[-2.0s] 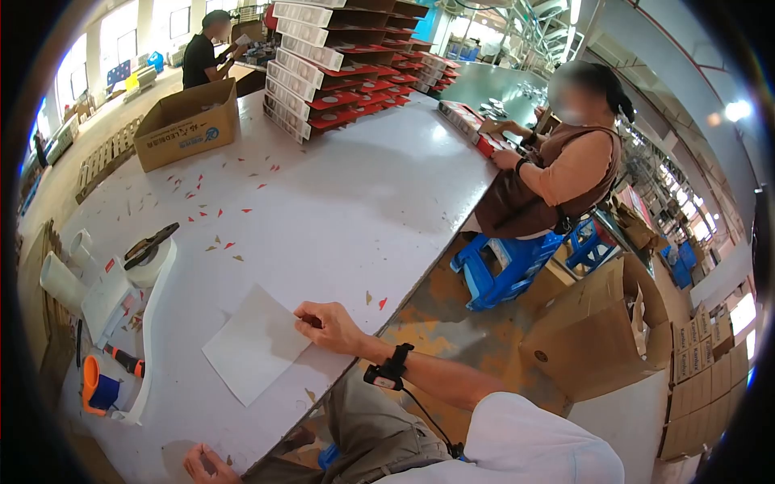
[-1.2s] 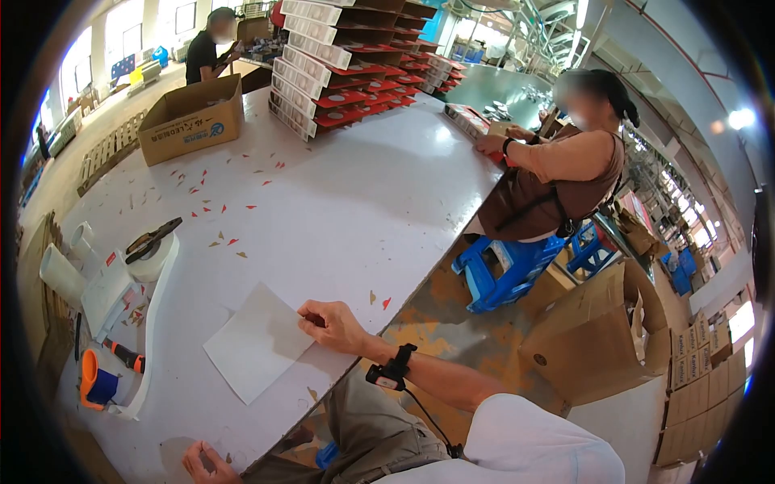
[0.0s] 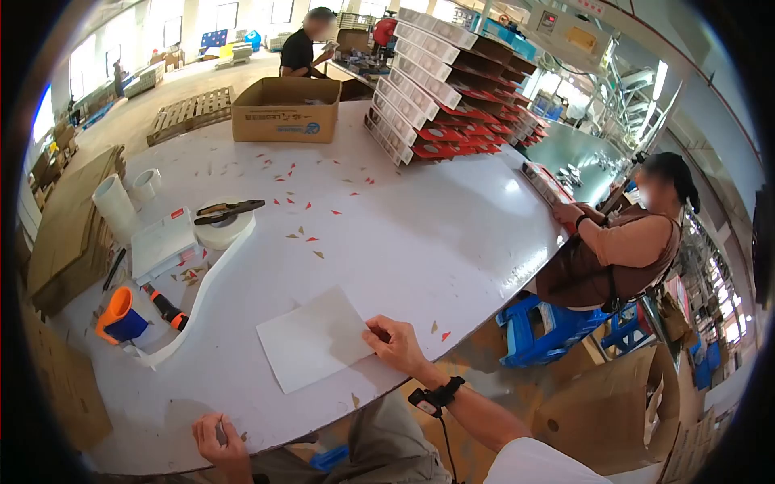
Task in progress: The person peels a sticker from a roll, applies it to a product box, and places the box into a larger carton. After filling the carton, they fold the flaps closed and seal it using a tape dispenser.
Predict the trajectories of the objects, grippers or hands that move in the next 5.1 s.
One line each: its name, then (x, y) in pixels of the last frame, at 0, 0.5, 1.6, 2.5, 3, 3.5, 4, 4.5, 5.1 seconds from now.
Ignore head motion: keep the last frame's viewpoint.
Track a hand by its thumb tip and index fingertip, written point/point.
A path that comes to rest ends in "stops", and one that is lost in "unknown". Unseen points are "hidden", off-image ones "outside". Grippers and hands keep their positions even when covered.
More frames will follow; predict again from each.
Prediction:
white paper sheet: (314, 339) (318, 339) (316, 341) (318, 339) (345, 345) (503, 192) (490, 225) (496, 217) (529, 124)
red and white product box: (547, 188) (547, 188) (547, 188) (547, 188) (547, 188) (547, 188) (458, 221) (492, 272) (337, 353)
left hand: (222, 422)/(219, 420) (224, 420)/(220, 419) (219, 417)/(216, 416) (226, 418)/(221, 417) (222, 418)/(218, 416) (229, 413)/(221, 414) (226, 412)/(220, 410) (390, 336)/(378, 280) (308, 342)/(271, 260)
right hand: (366, 333)/(366, 329) (367, 330)/(370, 330) (367, 334)/(368, 330) (367, 333)/(368, 332) (397, 330)/(397, 325) (532, 209)/(535, 211) (515, 238)/(516, 240) (553, 246)/(548, 247) (679, 150)/(671, 116)

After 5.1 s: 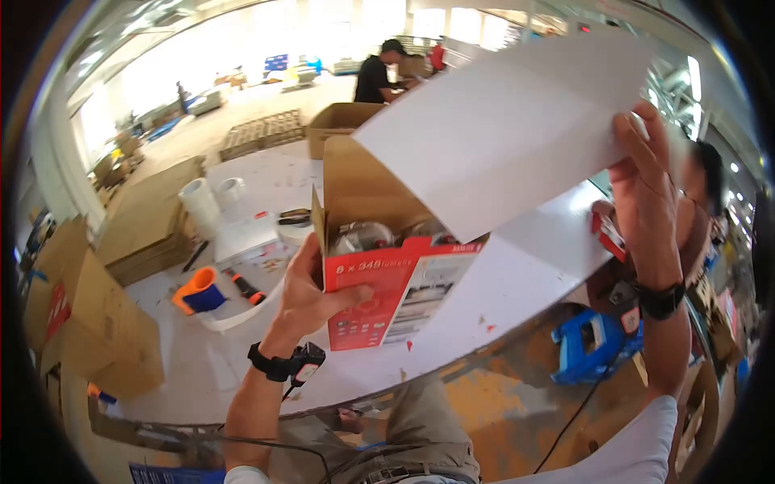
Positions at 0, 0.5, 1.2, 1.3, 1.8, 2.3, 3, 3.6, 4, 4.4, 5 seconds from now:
white paper sheet: (509, 133) (392, 126) (337, 165) (339, 178) (348, 188) (316, 225) hidden hidden hidden hidden hidden
red and white product box: (390, 281) (327, 302) (333, 303) (331, 304) (329, 302) (330, 303) (331, 301) (326, 293) (327, 294) (329, 296) (327, 302)
left hand: (372, 289)/(351, 231) (261, 302)/(242, 234) (260, 269)/(232, 216) (261, 273)/(238, 214) (238, 260)/(231, 219) (218, 259)/(225, 224) (226, 267)/(221, 228) (236, 245)/(229, 222) (236, 232)/(225, 230) (235, 233)/(227, 225) (257, 281)/(244, 242)
right hand: (626, 126)/(618, 101) (542, 82)/(532, 52) (447, 91)/(436, 75) (422, 114)/(410, 100) (418, 118)/(405, 114) (387, 162)/(364, 154) (381, 220)/(374, 169) (366, 201)/(375, 178) (375, 193)/(380, 179) (377, 192)/(377, 174) (364, 248)/(356, 208)

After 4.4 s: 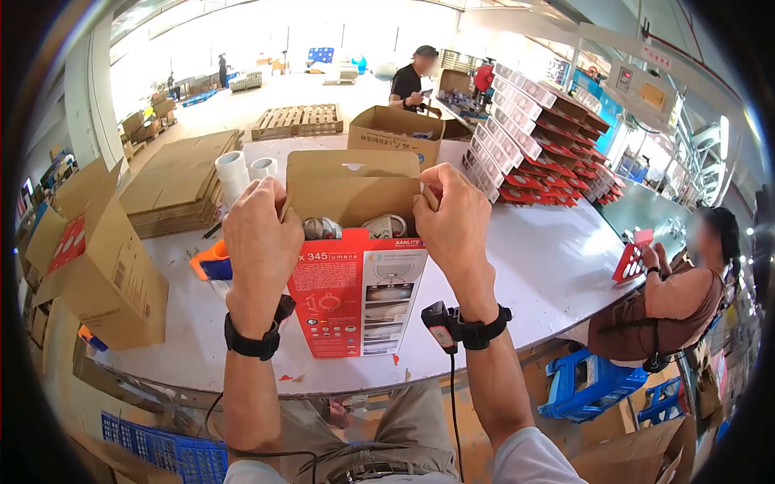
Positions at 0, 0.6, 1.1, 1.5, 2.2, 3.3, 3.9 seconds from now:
left hand: (286, 206)/(279, 197) (303, 253)/(293, 216) (289, 244)/(313, 232) (272, 243)/(290, 223) (286, 249)/(289, 190) (322, 242)/(291, 198) (320, 248)/(307, 203)
right hand: (426, 196)/(429, 180) (410, 242)/(407, 206) (416, 256)/(391, 217) (407, 255)/(385, 228) (402, 245)/(405, 193) (402, 282)/(401, 260) (405, 164)/(418, 118)

